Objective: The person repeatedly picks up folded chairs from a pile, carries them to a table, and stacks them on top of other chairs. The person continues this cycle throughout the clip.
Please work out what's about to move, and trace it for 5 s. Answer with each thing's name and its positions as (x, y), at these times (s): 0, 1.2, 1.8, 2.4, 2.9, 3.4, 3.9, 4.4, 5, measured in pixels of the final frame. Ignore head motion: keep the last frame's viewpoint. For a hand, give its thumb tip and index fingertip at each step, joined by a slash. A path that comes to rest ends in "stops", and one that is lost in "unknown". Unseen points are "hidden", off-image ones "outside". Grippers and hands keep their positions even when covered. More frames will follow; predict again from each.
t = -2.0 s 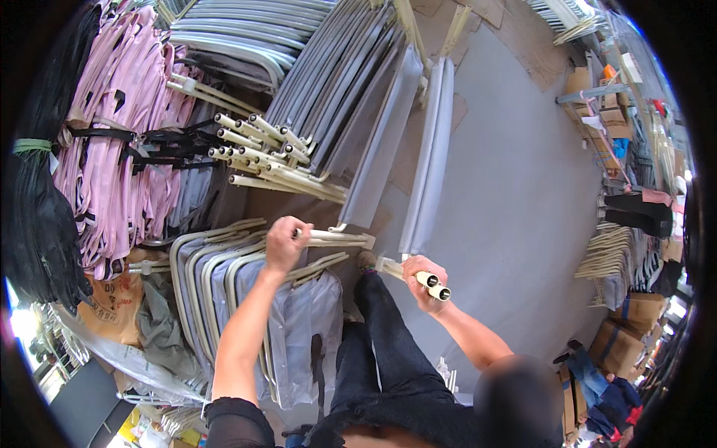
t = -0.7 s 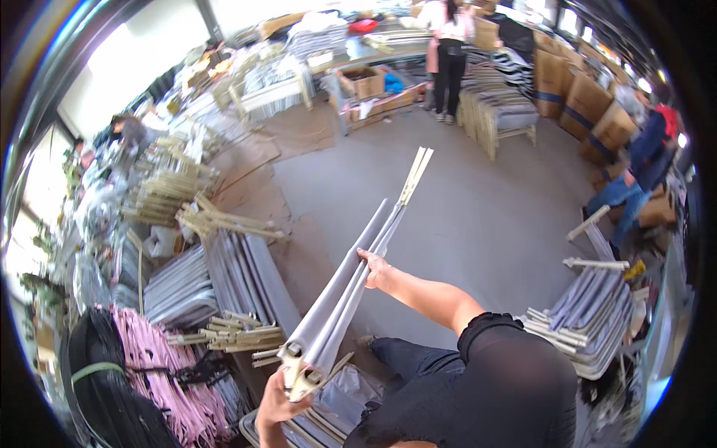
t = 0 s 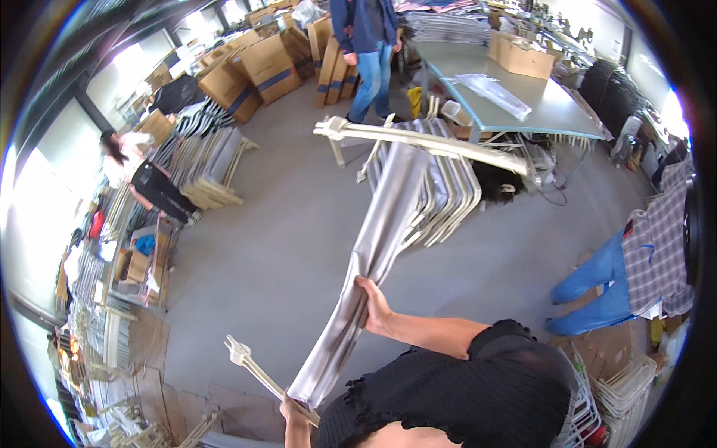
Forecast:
folded chair frame with gray fabric and cream tubes: (361, 274) (523, 168) (555, 183) (563, 197) (562, 209) (559, 211) (561, 211) (571, 207) (573, 199)
left hand: (286, 386)/(292, 392) (450, 135)/(445, 148) (475, 165)/(473, 181) (462, 140)/(463, 157) (464, 151)/(457, 152) (458, 157)/(456, 161) (455, 151)/(452, 155) stops
right hand: (358, 278)/(348, 284) (533, 168)/(526, 173) (584, 167)/(588, 164) (599, 181)/(599, 177) (601, 192)/(601, 187) (599, 194)/(599, 190) (595, 195)/(597, 188) (598, 188)/(599, 186) (594, 181)/(594, 179)

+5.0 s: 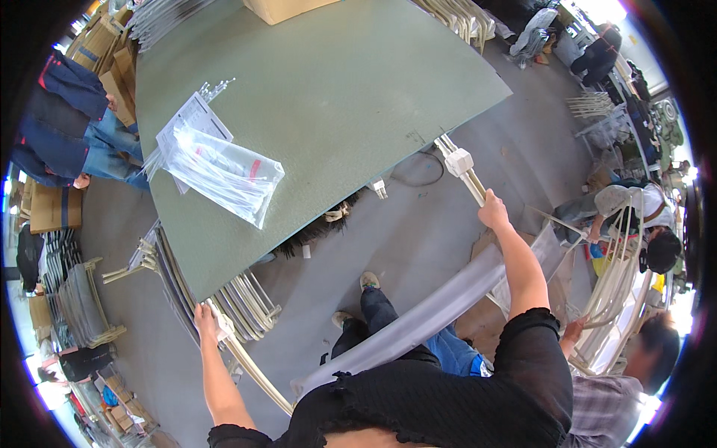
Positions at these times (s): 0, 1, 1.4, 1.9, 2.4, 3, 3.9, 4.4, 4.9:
folded chair frame with gray fabric and cream tubes: (414, 325) (382, 343) (320, 382) (319, 347) (279, 370) (279, 363) (202, 395) (171, 376) (171, 332)
left hand: (204, 304)/(204, 300) (185, 316)/(178, 307) (147, 406)/(142, 404) outside/(126, 419) outside (148, 427)/(137, 430) (242, 411)/(231, 406) (213, 408)/(212, 405) (185, 354)/(189, 354)
right hand: (486, 207)/(487, 199) (492, 198)/(498, 178) (457, 153)/(462, 129) (467, 131)/(467, 129) (454, 161)/(455, 160) (293, 270)/(300, 263) (116, 322)/(115, 308) (126, 351)/(136, 343) (151, 316)/(161, 321)

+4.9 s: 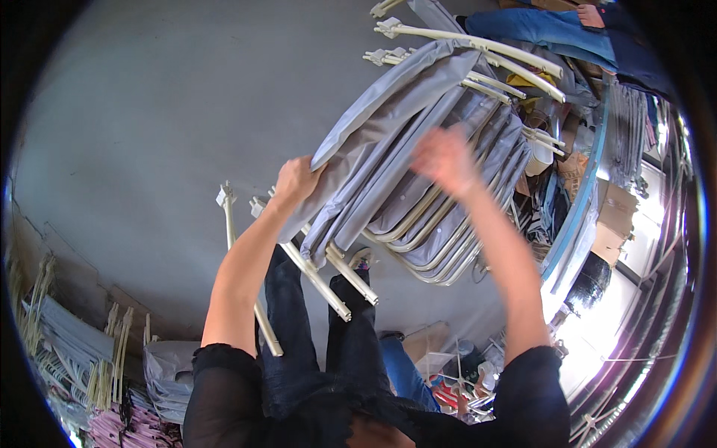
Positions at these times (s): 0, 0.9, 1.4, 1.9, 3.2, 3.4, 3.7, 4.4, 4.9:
folded chair frame with gray fabric and cream tubes: (364, 121) (369, 142) (368, 140) (369, 146) hidden hidden hidden hidden (376, 142)
folded chair frame with gray fabric and cream tubes: hidden hidden hidden hidden (80, 342) (80, 342) (77, 345) (76, 293) (84, 271)
left hand: (325, 163)/(316, 165) (356, 171)/(340, 176) (306, 240)/(280, 215) (322, 269)/(307, 259) (147, 406)/(152, 403) (123, 391)/(135, 397) (121, 388)/(126, 388) (100, 368)/(95, 360) (147, 367)/(154, 369)
right hand: (455, 125)/(427, 134) (360, 153)/(370, 153) (378, 121)/(387, 130) (377, 136)/(392, 144) (146, 355)/(148, 352) (130, 362)/(133, 361) (115, 361)/(118, 358) (87, 310)/(91, 298) (108, 341)/(118, 327)

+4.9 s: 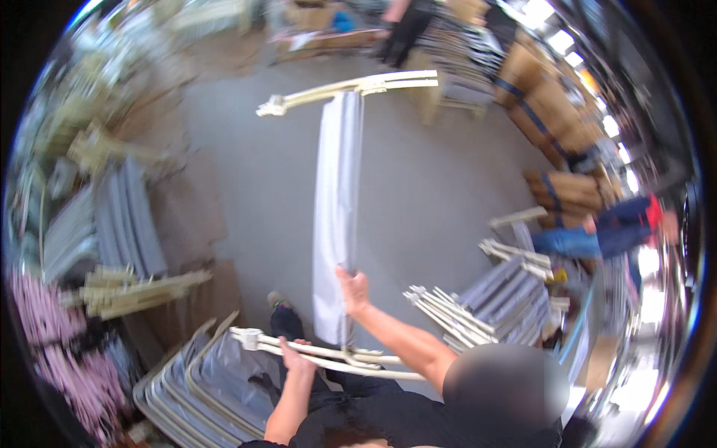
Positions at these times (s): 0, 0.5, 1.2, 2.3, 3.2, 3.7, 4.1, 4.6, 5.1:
folded chair frame with gray fabric and cream tubes: (337, 218) (521, 286) (500, 396) (518, 420) (516, 435) (512, 437) (512, 437) (503, 445) (499, 442)
left hand: (278, 336)/(294, 343) (388, 211)/(375, 223) (556, 301)/(545, 304) (559, 353)/(547, 361) (554, 352)/(547, 354) (541, 354)/(539, 348) (542, 353)/(540, 344) (539, 345)/(536, 337) (540, 344)/(538, 335)
right hand: (336, 270)/(343, 274) (590, 342)/(580, 328) (517, 420)/(511, 415) (534, 429)/(537, 431) outside outside outside outside (523, 447)/(525, 447)

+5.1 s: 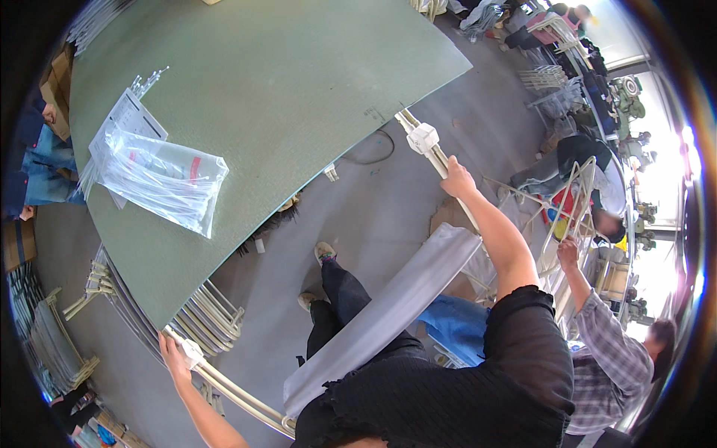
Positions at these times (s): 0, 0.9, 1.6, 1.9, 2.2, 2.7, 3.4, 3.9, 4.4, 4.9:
folded chair frame with gray fabric and cream tubes: (387, 314) (304, 277) (298, 339) (281, 334) (282, 395) (220, 433) (191, 419) (174, 389) (164, 368) (160, 360)
left hand: (168, 338)/(161, 329) (116, 447)/(111, 435) (322, 377)/(300, 367) (316, 391)/(304, 387) (313, 429)/(307, 429) outside (205, 447)/(204, 446) (179, 412)/(181, 413) (164, 374)/(167, 376) (220, 425)/(223, 424)
right hand: (447, 180)/(452, 168) (375, 15)/outside outside (145, 408)/(131, 386) (162, 422)/(152, 405) (162, 447)/(159, 439) outside outside (223, 440)/(225, 430) (222, 410)/(224, 411)

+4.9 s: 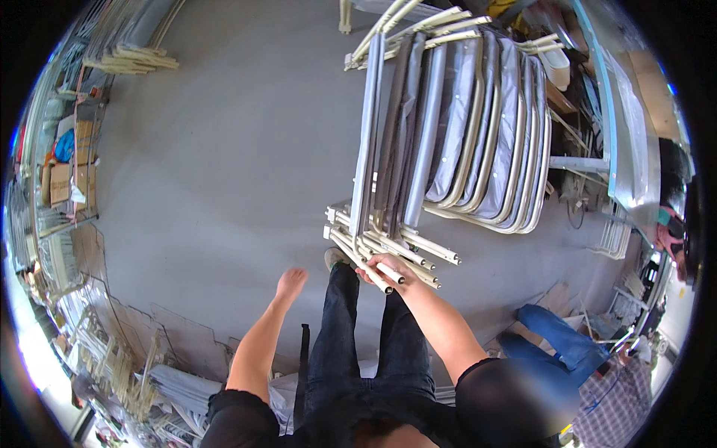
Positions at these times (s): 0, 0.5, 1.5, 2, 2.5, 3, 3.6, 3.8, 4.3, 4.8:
folded chair frame with gray fabric and cream tubes: (366, 134) (365, 139) (367, 160) (367, 160) hidden hidden hidden hidden hidden hidden
folded chair frame with gray fabric and cream tubes: hidden hidden (185, 378) (185, 378) (185, 378) (188, 372) (175, 374) (178, 347) (154, 338) (198, 353)
left hand: (305, 274)/(303, 275) (292, 348)/(295, 348) (320, 389)/(322, 387) (356, 421)/(361, 418) (245, 430)/(249, 428) (230, 418)/(243, 419) (216, 413)/(220, 416) (202, 401)/(208, 403) (224, 415)/(231, 404) outside/(228, 447)
right hand: (367, 263)/(362, 267) (373, 258)/(365, 253) (403, 259)/(394, 273) (338, 230)/(343, 225) (207, 379)/(209, 378) (179, 365)/(181, 365) (185, 371)/(187, 363) (177, 363)/(183, 355) (147, 370)/(152, 365) (163, 405)/(168, 387)

